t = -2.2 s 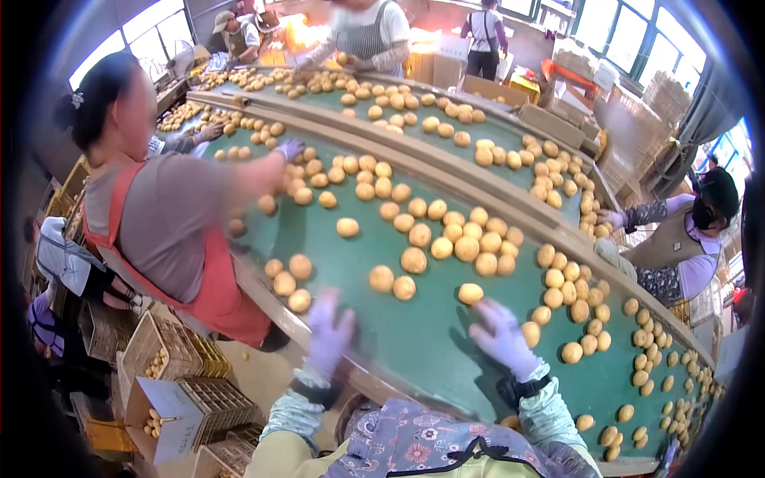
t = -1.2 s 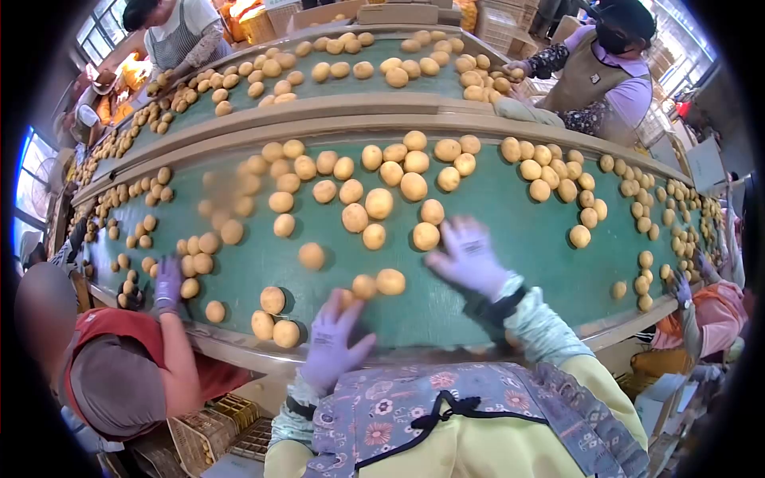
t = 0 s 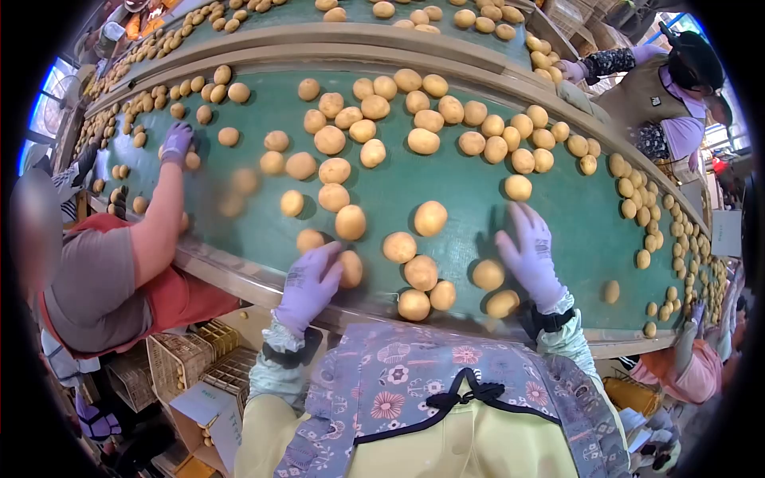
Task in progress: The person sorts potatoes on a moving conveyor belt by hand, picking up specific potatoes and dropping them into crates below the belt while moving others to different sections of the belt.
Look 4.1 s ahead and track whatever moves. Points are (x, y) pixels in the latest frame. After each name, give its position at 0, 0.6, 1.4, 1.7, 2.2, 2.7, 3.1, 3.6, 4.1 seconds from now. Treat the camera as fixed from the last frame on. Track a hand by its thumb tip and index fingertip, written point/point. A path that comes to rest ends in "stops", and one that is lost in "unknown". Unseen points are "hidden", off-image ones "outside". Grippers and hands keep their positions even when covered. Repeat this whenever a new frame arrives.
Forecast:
yellow-brown potato: hidden hidden (230, 226) (220, 214) (172, 197) (146, 192) (129, 189) (113, 186) (95, 175)
small yellow potato: hidden hidden hidden hidden (176, 207) hidden hidden hidden (98, 168)
left hand: (345, 267)/(336, 240) (307, 262)/(306, 226) (237, 232)/(230, 198) (210, 233)/(220, 208) (166, 188)/(185, 179) (158, 206)/(161, 186) (132, 190)/(145, 176) (109, 178)/(121, 173) (89, 175)/(99, 162)
right hand: (492, 242)/(502, 205) (372, 264)/(365, 242) (304, 176)/(303, 146) (252, 147)/(250, 130) (181, 166)/(180, 142) (306, 113)/(311, 106) (155, 114)/(164, 100) (151, 212)/(150, 186) (146, 182)/(142, 161)

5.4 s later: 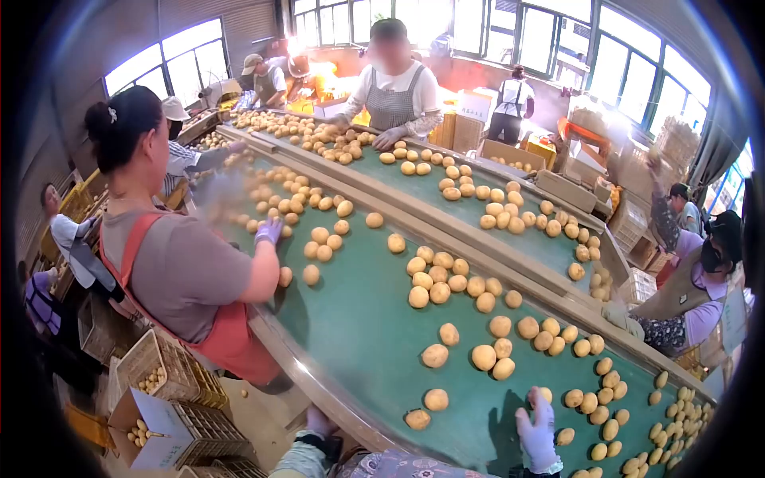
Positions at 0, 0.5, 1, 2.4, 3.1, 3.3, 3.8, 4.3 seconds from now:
round tan potato: hidden hidden hidden hidden (296, 242) (261, 236) hidden hidden
pale yellow potato: hidden hidden hidden hidden hidden hidden (296, 215) (252, 209)
left hand: (318, 396)/(330, 394) (300, 340)/(283, 320) (304, 325)/(295, 301) (274, 267)/(279, 249) (248, 266)/(254, 256) (242, 254)/(248, 244) (234, 240)/(237, 229) (227, 220)/(236, 216)
right hand: (521, 412)/(535, 388) (473, 397)/(497, 379) (413, 332)/(432, 304) (306, 310)/(311, 286) (283, 260)/(293, 239) (262, 238)/(270, 230) (293, 213)/(298, 210) (258, 197)/(253, 204)

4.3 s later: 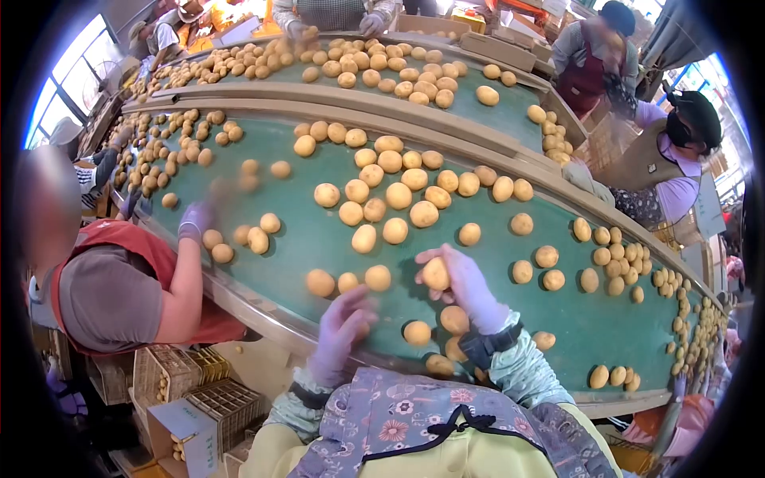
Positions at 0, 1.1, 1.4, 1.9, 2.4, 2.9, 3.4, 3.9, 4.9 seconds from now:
left hand: (362, 313)/(361, 286) (263, 237)/(253, 210) (225, 264)/(217, 234) (189, 241)/(175, 220) (160, 228)/(166, 222) (157, 223)/(162, 225) (154, 211)/(157, 217) (139, 220)/(139, 214) (147, 283)/(151, 286)
right hand: (442, 243)/(420, 257) (316, 298)/(310, 266) (341, 293)/(350, 250) (326, 323)/(337, 293) (265, 306)/(265, 285) (230, 302)/(231, 285) (207, 277)/(211, 272) (198, 251)/(201, 253) (165, 235)/(169, 235)

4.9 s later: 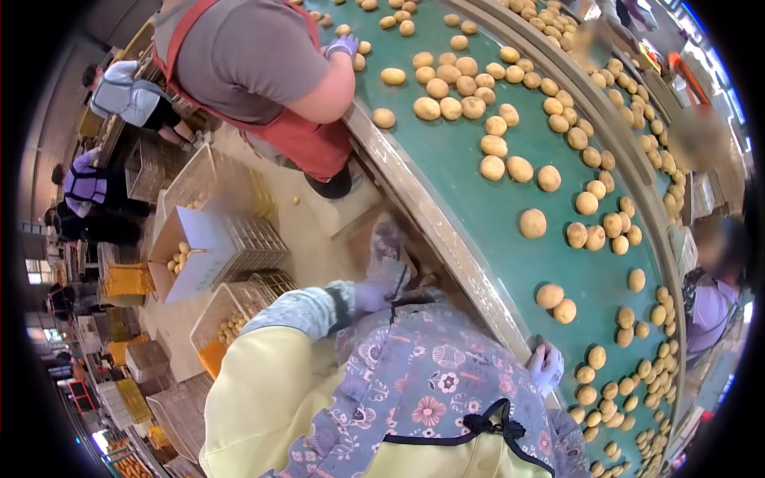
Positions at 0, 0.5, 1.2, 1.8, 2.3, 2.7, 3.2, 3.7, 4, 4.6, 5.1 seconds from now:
left hand: (390, 302)/(389, 298) (389, 255)/(387, 250) (436, 143)/(444, 131) (389, 85)/(397, 63) (355, 67)/(358, 52) (358, 67)/(365, 52) (336, 47)/(346, 31) (326, 43)/(336, 27) (320, 51)/(339, 37) (300, 22)/(303, 11) (293, 3)/(299, 0)
right hand: (542, 346)/(542, 341) (511, 302)/(519, 293) (536, 115)/(557, 107) (496, 214)/(536, 195) (426, 52)/(456, 48) (481, 109)/(497, 94) (515, 60)/(537, 62) (445, 49)/(458, 47) (355, 55)/(375, 45) outside outside

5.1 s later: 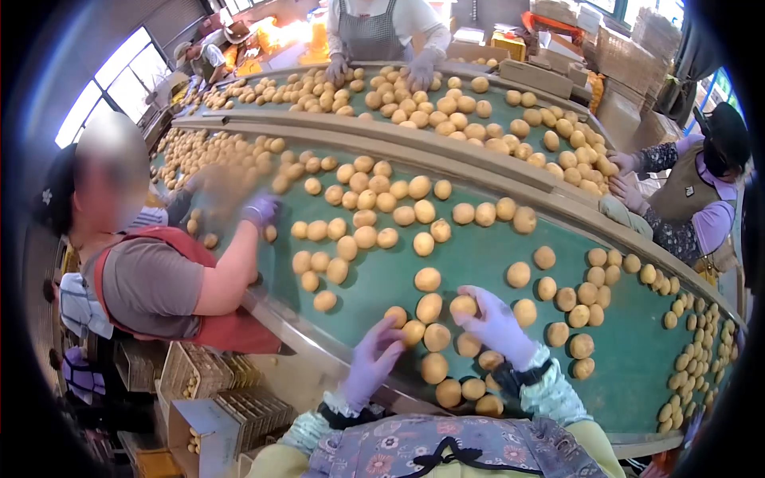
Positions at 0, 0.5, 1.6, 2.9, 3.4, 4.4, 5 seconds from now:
small tan potato: (396, 317) (335, 290) hidden hidden hidden hidden hidden
oval yellow potato: hidden hidden hidden hidden (206, 180) (204, 128) hidden
round tan potato: hidden hidden hidden hidden (264, 251) (215, 130) hidden
left hand: (399, 340)/(393, 319) (319, 280)/(339, 270) (279, 277)/(284, 257) (205, 239)/(205, 228) (208, 183)/(207, 171) (193, 141)/(201, 134) (191, 204)/(196, 188)
right hand: (453, 318)/(459, 296) (434, 325)/(434, 292) (345, 278)/(345, 249) (252, 143)/(265, 129) (266, 252)/(273, 220) (212, 133)/(218, 129) (210, 206)/(213, 183)

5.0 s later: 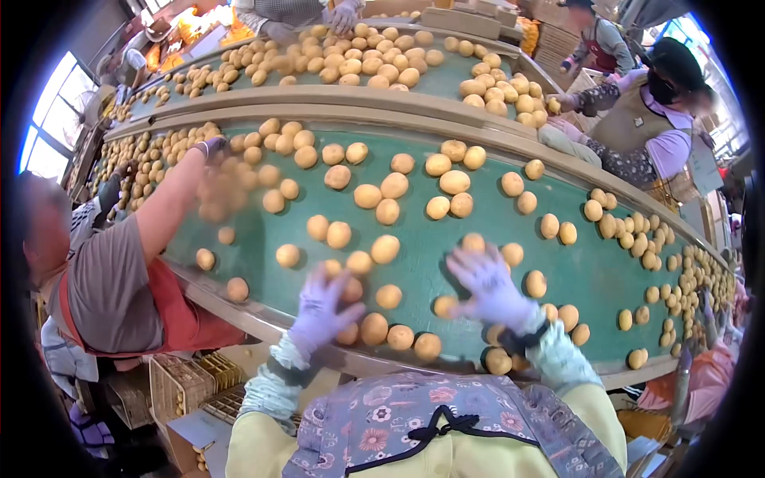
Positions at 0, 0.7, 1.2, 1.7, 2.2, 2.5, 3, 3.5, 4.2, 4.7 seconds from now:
large tan potato: hidden (290, 306) (220, 261) (192, 247) (172, 211) hidden hidden hidden hidden hidden
small yellow potato: hidden hidden hidden (169, 208) (169, 208) (169, 208) (122, 253) hidden hidden hidden
small oval yellow potato: hidden hidden hidden hidden (157, 204) (157, 204) (157, 204) (157, 204) (112, 230) hidden
left hand: (363, 307)/(349, 268) (300, 326)/(294, 292) (212, 247)/(231, 238) (182, 242)/(193, 232) (160, 220)/(176, 201) (165, 212)/(163, 196) (117, 254)/(122, 243) (150, 259)/(156, 253) (104, 225)/(113, 220) (145, 248)/(152, 244)
right hand: (453, 304)/(451, 260) (348, 239)/(334, 221) (270, 308)/(256, 264) (239, 253)/(230, 224) (203, 228)/(209, 190) (205, 245)/(198, 220) (207, 239)/(206, 206) (178, 199)/(179, 181) (184, 192)/(191, 168) (145, 184)/(150, 169)

